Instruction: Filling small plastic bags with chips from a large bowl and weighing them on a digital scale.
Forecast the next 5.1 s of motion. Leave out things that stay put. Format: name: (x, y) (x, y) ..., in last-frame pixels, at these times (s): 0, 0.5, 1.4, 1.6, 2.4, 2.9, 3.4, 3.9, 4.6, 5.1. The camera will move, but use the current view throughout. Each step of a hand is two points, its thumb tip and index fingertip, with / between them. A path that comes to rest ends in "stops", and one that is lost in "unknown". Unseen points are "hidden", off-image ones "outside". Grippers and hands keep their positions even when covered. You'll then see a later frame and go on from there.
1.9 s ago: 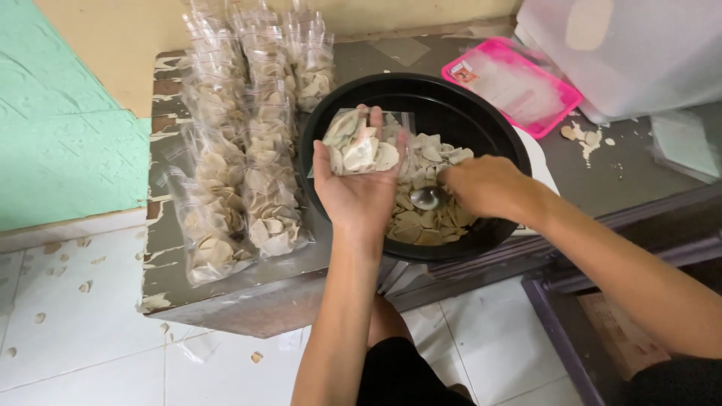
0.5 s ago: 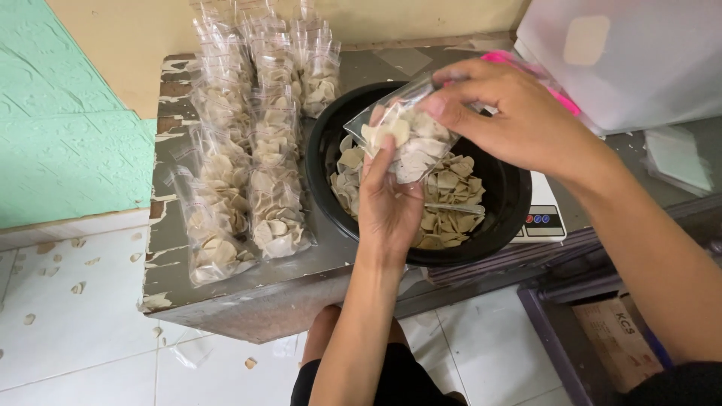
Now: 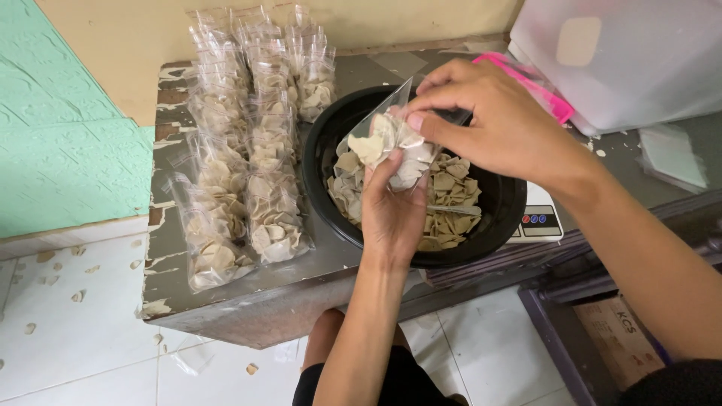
small clear plastic bag of chips: (395, 142) (398, 140) (415, 134) (412, 130) (415, 128) (420, 132) (436, 123) (520, 90) (526, 141) (522, 151)
left hand: (401, 155)/(389, 126) (405, 155)/(382, 125) (416, 152)/(408, 121) (392, 145)/(400, 117) (368, 145)/(399, 110) (363, 146)/(387, 106) (363, 156)/(378, 129) (358, 170)/(367, 152) (364, 163)/(371, 149) (373, 163)/(377, 143)
right hand: (412, 124)/(401, 115) (416, 121)/(408, 119) (434, 117)/(421, 117) (432, 122)/(420, 112) (433, 101)/(416, 92) (419, 116)/(407, 97) (442, 102)/(437, 100) (550, 61)/(541, 68) (535, 132)/(534, 130) (540, 136)/(534, 142)

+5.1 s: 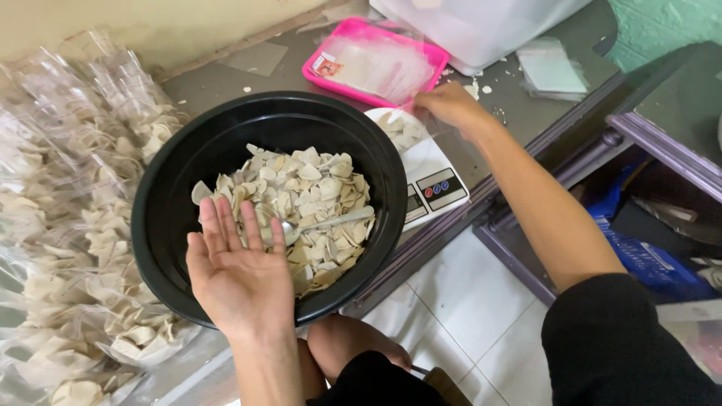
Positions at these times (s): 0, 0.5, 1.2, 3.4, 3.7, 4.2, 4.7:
small clear plastic bag of chips: (400, 127) (404, 131) (404, 131) (225, 243) (73, 326) outside (89, 114)
left hand: (194, 237)/(206, 199) (192, 244)/(207, 208) (191, 248)/(205, 212) (195, 270)/(235, 217) (81, 339)/(98, 275) outside outside
right hand: (413, 105)/(411, 112) (450, 92)/(445, 102) (448, 93)/(446, 100) unknown

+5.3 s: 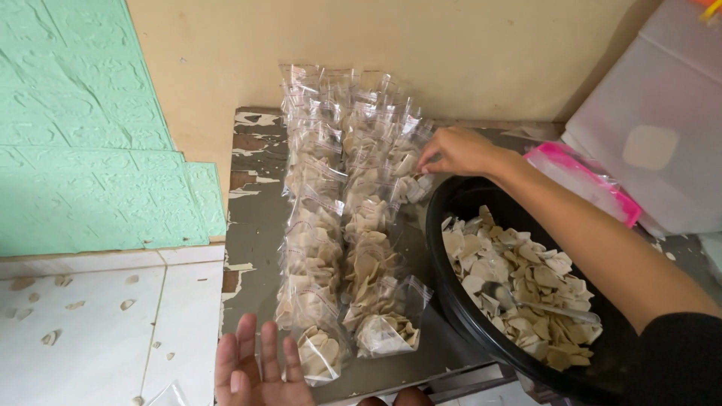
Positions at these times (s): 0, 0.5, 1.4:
small clear plastic bag of chips: (411, 178) (407, 191) (421, 192)
left hand: (241, 375)/(229, 340) (240, 376)/(234, 339) (422, 153)/(425, 142)
right hand: (422, 174)/(417, 171) (406, 172)/(402, 170) (449, 170)/(447, 177)

